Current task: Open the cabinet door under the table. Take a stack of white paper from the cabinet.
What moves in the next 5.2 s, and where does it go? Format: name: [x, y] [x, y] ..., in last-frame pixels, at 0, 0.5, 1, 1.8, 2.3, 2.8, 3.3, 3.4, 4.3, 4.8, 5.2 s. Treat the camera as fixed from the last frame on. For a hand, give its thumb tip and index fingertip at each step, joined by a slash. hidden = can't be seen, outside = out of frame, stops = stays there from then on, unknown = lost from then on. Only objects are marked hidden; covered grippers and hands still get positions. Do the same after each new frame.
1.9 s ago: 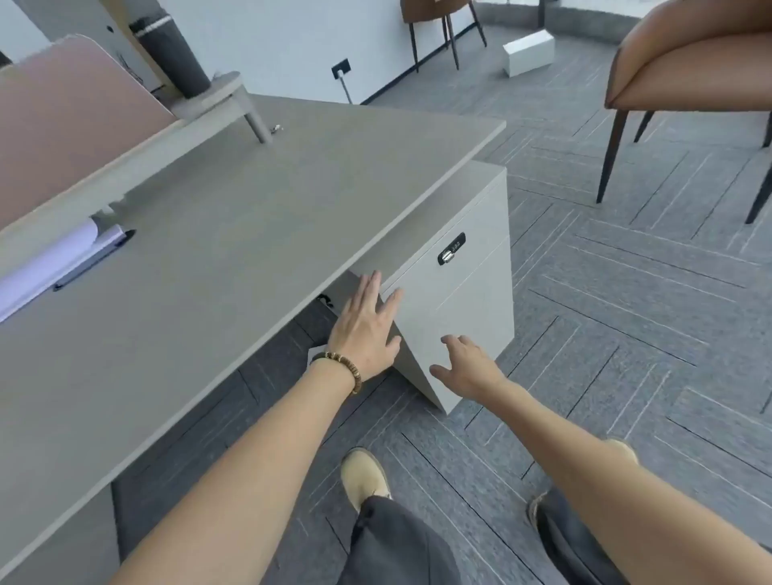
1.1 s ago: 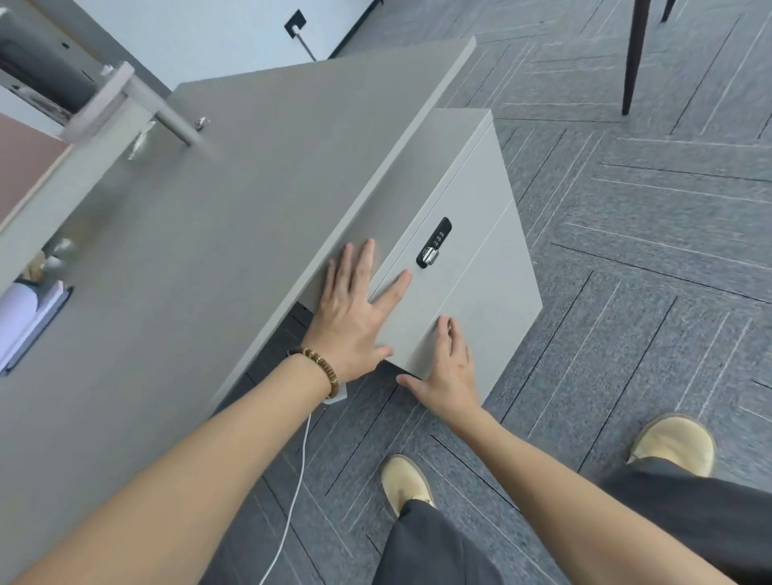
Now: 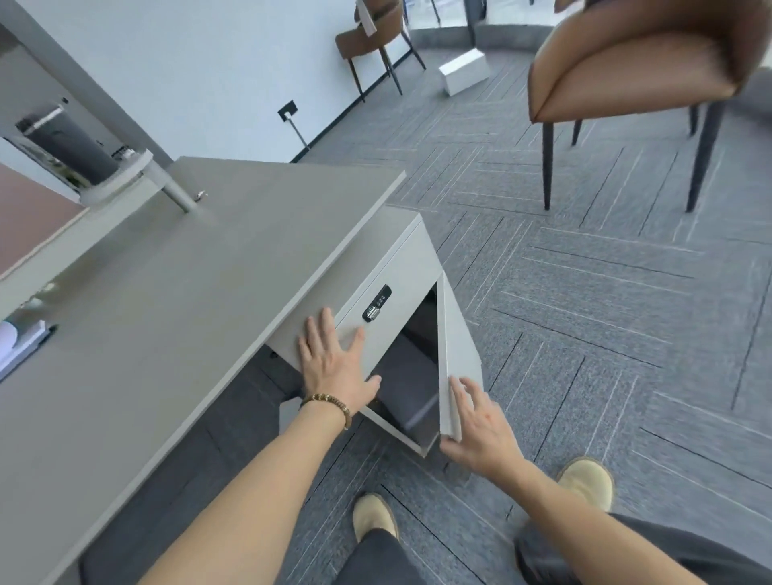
light gray cabinet door: [458, 356] [501, 362] [524, 343] [548, 318] stops
stack of white paper: [404, 380] [404, 380] [404, 380] [404, 380] [404, 380] [404, 380] [402, 367] [402, 366] [436, 398] [443, 400] [454, 416]
left hand: [381, 375]/[361, 323] [395, 376]/[353, 311] [393, 371]/[344, 307] [418, 391]/[402, 350] [436, 410]/[409, 394] [428, 404]/[395, 403] [423, 396]/[391, 407] [427, 394]/[394, 405] [451, 430]/[422, 442] [450, 430]/[434, 438] [462, 448]/[442, 444]
right hand: [440, 440]/[454, 378] [553, 395]/[542, 374] [504, 350]/[540, 314] [473, 355]/[481, 324] [455, 385]/[462, 368] [443, 391]/[450, 370] [432, 388]/[441, 365] [434, 388]/[444, 366] [467, 406]/[484, 391] [469, 407]/[482, 403] [480, 419]/[492, 411]

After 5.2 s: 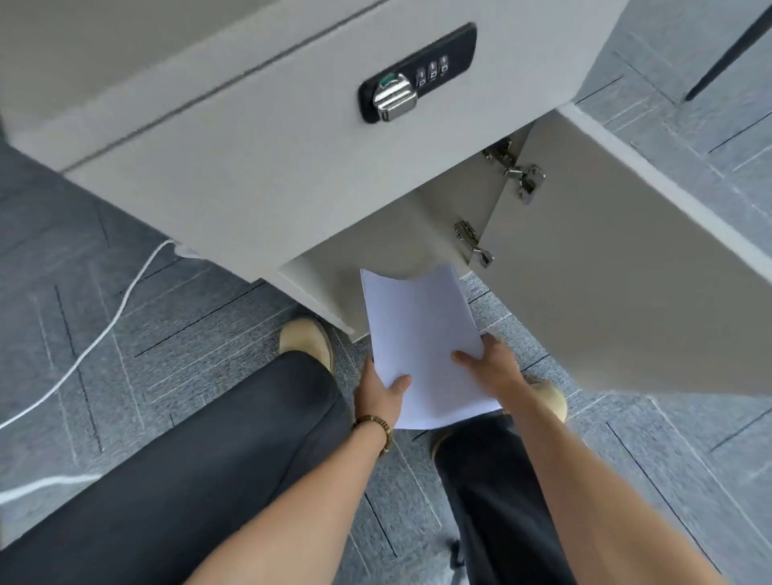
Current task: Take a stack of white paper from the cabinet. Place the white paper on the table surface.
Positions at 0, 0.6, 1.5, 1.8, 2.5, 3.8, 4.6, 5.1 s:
stack of white paper: [425, 347] outside hidden hidden hidden hidden hidden hidden
left hand: [410, 379]/[385, 357] outside/[338, 572] unknown
right hand: [453, 355]/[469, 348] outside/[563, 584] unknown

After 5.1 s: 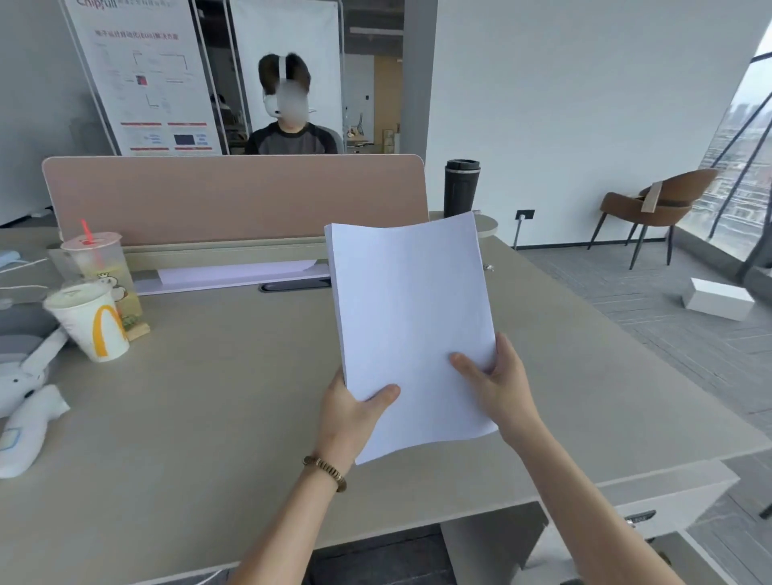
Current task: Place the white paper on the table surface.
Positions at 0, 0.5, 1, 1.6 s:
stack of white paper: [414, 334] [493, 325] [516, 317] [516, 313]
left hand: [395, 388]/[381, 366] [476, 355]/[455, 333] [488, 343]/[482, 325] [498, 326]/[486, 318]
right hand: [452, 356]/[468, 346] [525, 333]/[539, 335] [553, 326]/[553, 324] [545, 317]/[543, 298]

